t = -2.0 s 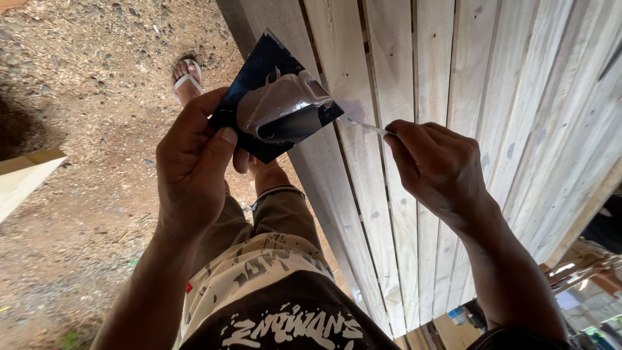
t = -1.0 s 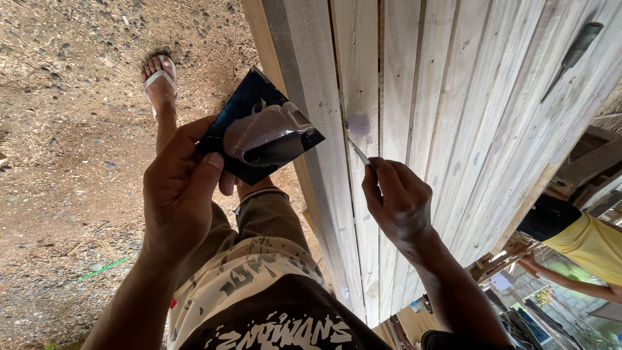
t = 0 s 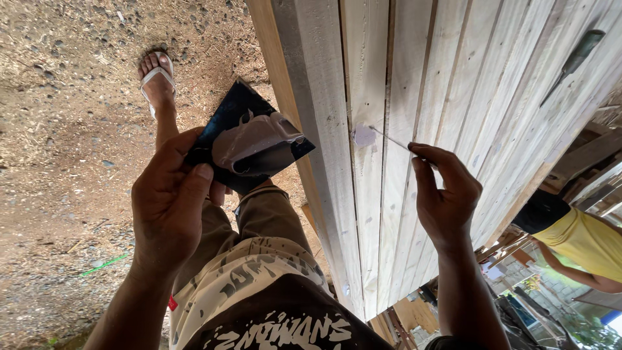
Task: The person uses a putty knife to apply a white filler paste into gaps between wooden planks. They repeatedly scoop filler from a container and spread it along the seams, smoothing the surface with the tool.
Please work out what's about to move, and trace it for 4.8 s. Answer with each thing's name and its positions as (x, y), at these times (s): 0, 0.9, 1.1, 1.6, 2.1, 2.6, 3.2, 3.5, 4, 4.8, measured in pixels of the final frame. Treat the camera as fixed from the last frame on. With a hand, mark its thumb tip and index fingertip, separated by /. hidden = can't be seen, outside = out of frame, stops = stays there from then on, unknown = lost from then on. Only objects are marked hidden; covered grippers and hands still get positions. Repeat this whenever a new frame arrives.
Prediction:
dark metal plate with filler: (250, 140) (257, 157) (258, 158) (276, 187) (386, 186) (517, 107) outside outside outside outside
flat metal putty scraper: (394, 141) (383, 143) (389, 149) (412, 194) (438, 257) (425, 269) (441, 145) (425, 124) (417, 114) (443, 93)
left hand: (203, 169)/(213, 134) (220, 187)/(226, 154) (221, 188)/(227, 155) (243, 209)/(252, 180) (368, 197)/(382, 177) (514, 106)/(524, 94) outside outside outside outside
right hand: (418, 159)/(419, 149) (395, 162)/(380, 153) (402, 164)/(386, 160) (430, 200)/(429, 189) (446, 270)/(446, 253) (430, 284)/(435, 272) (435, 163)/(447, 145) (419, 123)/(423, 111) (415, 120)/(416, 102) (435, 103)/(436, 78)

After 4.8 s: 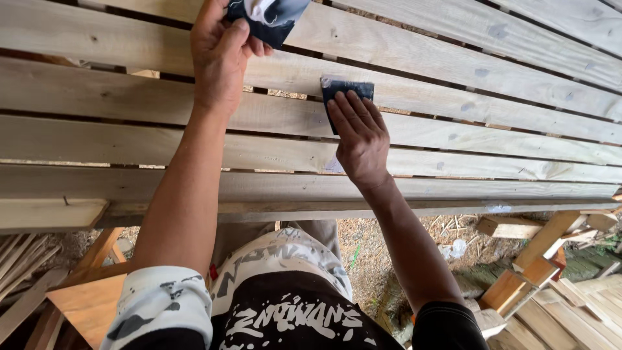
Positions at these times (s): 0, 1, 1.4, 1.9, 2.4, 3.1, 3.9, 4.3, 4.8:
dark metal plate with filler: (265, 16) outside outside outside outside (338, 89) (359, 152) (398, 163) (420, 220)
flat metal putty scraper: (347, 102) (356, 62) (354, 67) outside (372, 15) (454, 78) (456, 163) (453, 162) (508, 112)
left hand: (246, 23)/outside (245, 22)/outside (246, 21)/outside (244, 20)/outside (245, 24)/outside (292, 114)/(306, 74) (308, 179)/(329, 136) (338, 188)/(362, 140) (367, 241)/(387, 190)
right hand: (348, 116)/(330, 104) (357, 73)/(340, 62) (355, 68)/(336, 62) (369, 9)/outside (376, 19)/(358, 7) (468, 117)/(472, 85) (462, 200)/(474, 183) (462, 187)/(459, 178) (523, 81)/(499, 51)

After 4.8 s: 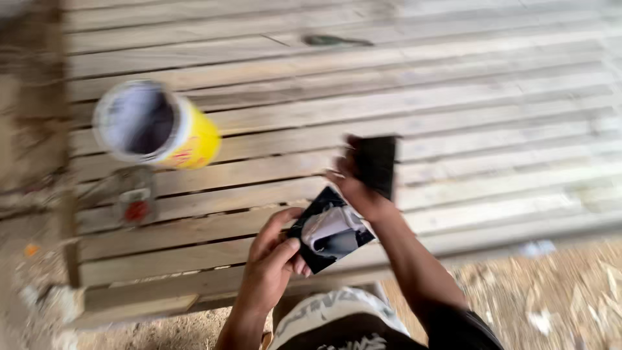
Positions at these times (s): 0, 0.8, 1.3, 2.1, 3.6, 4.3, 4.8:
dark metal plate with filler: (329, 231) (347, 227) (330, 221) (288, 196) (299, 192) (300, 189) (286, 180)
flat metal putty scraper: (375, 165) (348, 178) (337, 176) (345, 187) (321, 201) (318, 207) (343, 189)
left hand: (296, 246)/(305, 220) (317, 238)/(323, 213) (300, 236)/(307, 210) (267, 220)/(266, 192) (280, 215)/(282, 188) (282, 211)/(283, 185) (269, 195)/(271, 178)
right hand: (367, 150)/(351, 143) (347, 172)/(316, 146) (340, 175)/(320, 154) (359, 194)/(357, 182) (332, 213)/(322, 205) (330, 219)/(313, 211) (351, 183)/(348, 180)

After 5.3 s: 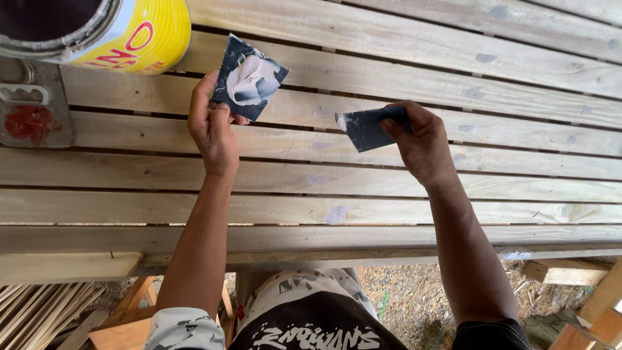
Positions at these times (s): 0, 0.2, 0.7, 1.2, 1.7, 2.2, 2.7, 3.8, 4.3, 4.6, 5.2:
flat metal putty scraper: (372, 127) (370, 93) (365, 31) (351, 37) (344, 21) (347, 33) outside outside outside outside outside
right hand: (382, 120)/(380, 117) (378, 89)/(376, 85) (375, 27)/(371, 31) (351, 49)/(341, 39) (365, 21)/(358, 24) (369, 24)/(357, 33) outside outside outside outside outside

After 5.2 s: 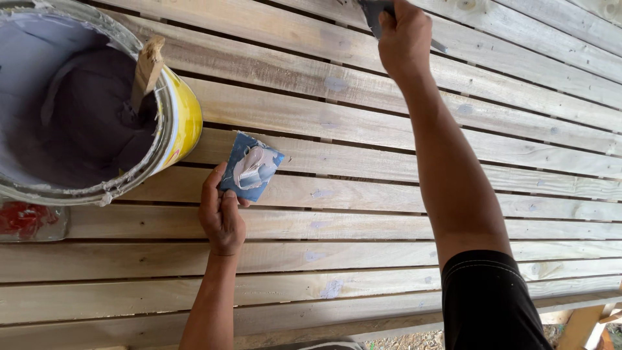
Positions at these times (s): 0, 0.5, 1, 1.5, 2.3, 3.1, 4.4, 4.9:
flat metal putty scraper: (376, 14) outside outside outside (352, 3) outside outside outside
right hand: (386, 13)/(384, 16) outside outside outside outside/(347, 6) outside outside outside

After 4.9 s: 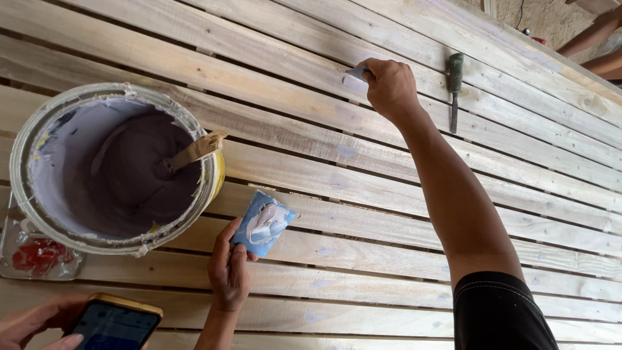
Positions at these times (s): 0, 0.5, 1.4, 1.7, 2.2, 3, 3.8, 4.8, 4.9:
dark metal plate with filler: (263, 224) (264, 222) (270, 238) (321, 288) (337, 322) outside outside outside outside
flat metal putty scraper: (358, 73) (369, 91) (421, 265) (419, 293) (403, 331) outside outside outside outside
left hand: (239, 246)/(241, 222) (238, 245)/(242, 221) (244, 256)/(248, 229) (288, 308)/(294, 273) (300, 342)/(308, 304) outside/(303, 337) outside/(278, 348) outside outside
right hand: (367, 75)/(359, 73) (372, 86)/(366, 83) (443, 280)/(430, 266) (441, 316)/(426, 287) outside/(413, 332) outside outside outside outside

